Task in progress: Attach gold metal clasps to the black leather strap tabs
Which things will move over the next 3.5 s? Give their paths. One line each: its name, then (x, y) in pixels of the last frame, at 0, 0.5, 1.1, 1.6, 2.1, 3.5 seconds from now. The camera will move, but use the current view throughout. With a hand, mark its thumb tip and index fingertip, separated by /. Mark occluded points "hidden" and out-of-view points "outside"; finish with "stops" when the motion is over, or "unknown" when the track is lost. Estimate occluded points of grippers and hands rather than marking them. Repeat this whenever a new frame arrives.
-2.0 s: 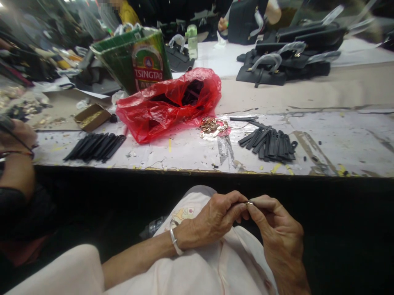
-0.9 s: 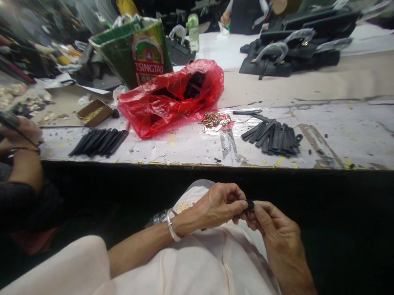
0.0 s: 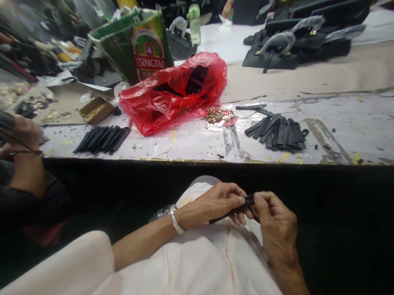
black leather strap tab: (237, 209) (238, 209) (246, 203) (246, 201) (244, 205) (248, 196)
left hand: (258, 197)/(249, 202) (252, 205)/(245, 210) (252, 203)/(242, 209) (252, 204)/(242, 210) (253, 208)/(244, 214) (252, 190)/(244, 201)
right hand: (255, 193)/(254, 204) (255, 193)/(253, 206) (253, 193)/(252, 205) (253, 193)/(251, 204) (252, 195)/(251, 206) (245, 193)/(245, 193)

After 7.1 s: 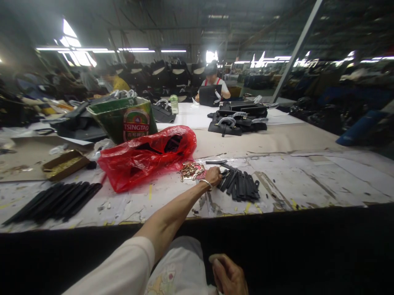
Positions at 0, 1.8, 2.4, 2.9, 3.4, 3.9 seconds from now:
left hand: (230, 168)/(228, 169) (204, 257)/(212, 267) (204, 267)/(205, 262) (197, 246)/(211, 266) (191, 247)/(211, 270) (201, 255)/(214, 274)
right hand: (215, 256)/(209, 263) (214, 243)/(212, 241) (210, 242)/(207, 240) (208, 243)/(208, 240) (209, 245)/(210, 245) (212, 247)/(212, 246)

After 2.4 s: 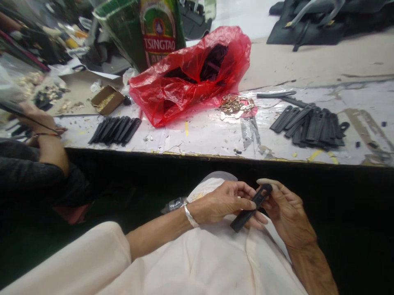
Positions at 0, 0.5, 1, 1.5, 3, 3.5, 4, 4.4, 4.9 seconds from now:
black leather strap tab: (252, 207) (247, 206) (247, 207) (248, 209) hidden hidden (247, 222) (236, 209) (219, 191)
left hand: (264, 206)/(259, 200) (248, 184)/(263, 204) (237, 183)/(265, 207) (252, 193)/(268, 211) (226, 175)/(245, 179) (212, 166)/(239, 173) (244, 195)/(251, 200) (251, 204)/(255, 207) (231, 178)/(237, 181)

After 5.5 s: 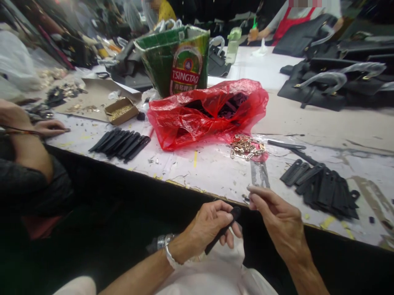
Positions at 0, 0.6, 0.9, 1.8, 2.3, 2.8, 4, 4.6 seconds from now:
black leather strap tab: (224, 229) (223, 221) (226, 223) (244, 228) (242, 228) (244, 231) (252, 236) (239, 243)
left hand: (237, 213)/(235, 215) (234, 217)/(230, 213) (234, 219)/(230, 216) (253, 228)/(245, 230) (252, 226)/(243, 222) (249, 232)/(246, 229) (256, 239)/(254, 236) (254, 230)/(249, 229)
right hand: (253, 194)/(249, 189) (236, 215)/(232, 211) (237, 218)/(232, 213) (249, 216)/(242, 224) (251, 230)/(249, 227) (254, 235)/(251, 229) (260, 236)/(255, 233) (254, 233)/(247, 228)

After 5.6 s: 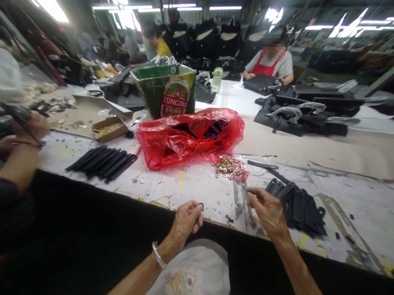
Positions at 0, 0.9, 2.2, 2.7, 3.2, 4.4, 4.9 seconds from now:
black leather strap tab: (200, 208) (198, 214) (233, 270) (235, 294) outside outside outside
gold metal clasp: hidden (245, 201) (236, 280) outside outside hidden hidden
left hand: (204, 203)/(201, 211) (207, 208)/(204, 213) (240, 277)/(241, 290) outside outside outside outside
right hand: (248, 192)/(245, 191) (247, 202)/(243, 203) (242, 280)/(239, 278) outside outside outside outside

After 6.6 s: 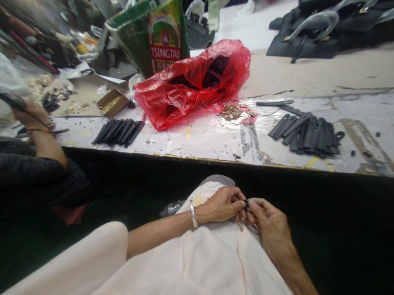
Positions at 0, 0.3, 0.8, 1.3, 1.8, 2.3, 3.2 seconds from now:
left hand: (248, 205)/(244, 206) (245, 205)/(244, 204) (246, 204)/(245, 202) (248, 203)/(247, 201) (251, 206)/(250, 203) (248, 212)/(249, 215) (252, 206)/(245, 216)
right hand: (247, 200)/(247, 207) (248, 199)/(247, 206) (248, 197)/(248, 204) (249, 196)/(248, 203) (255, 196)/(254, 205) (255, 197)/(254, 206) (255, 200)/(254, 206)

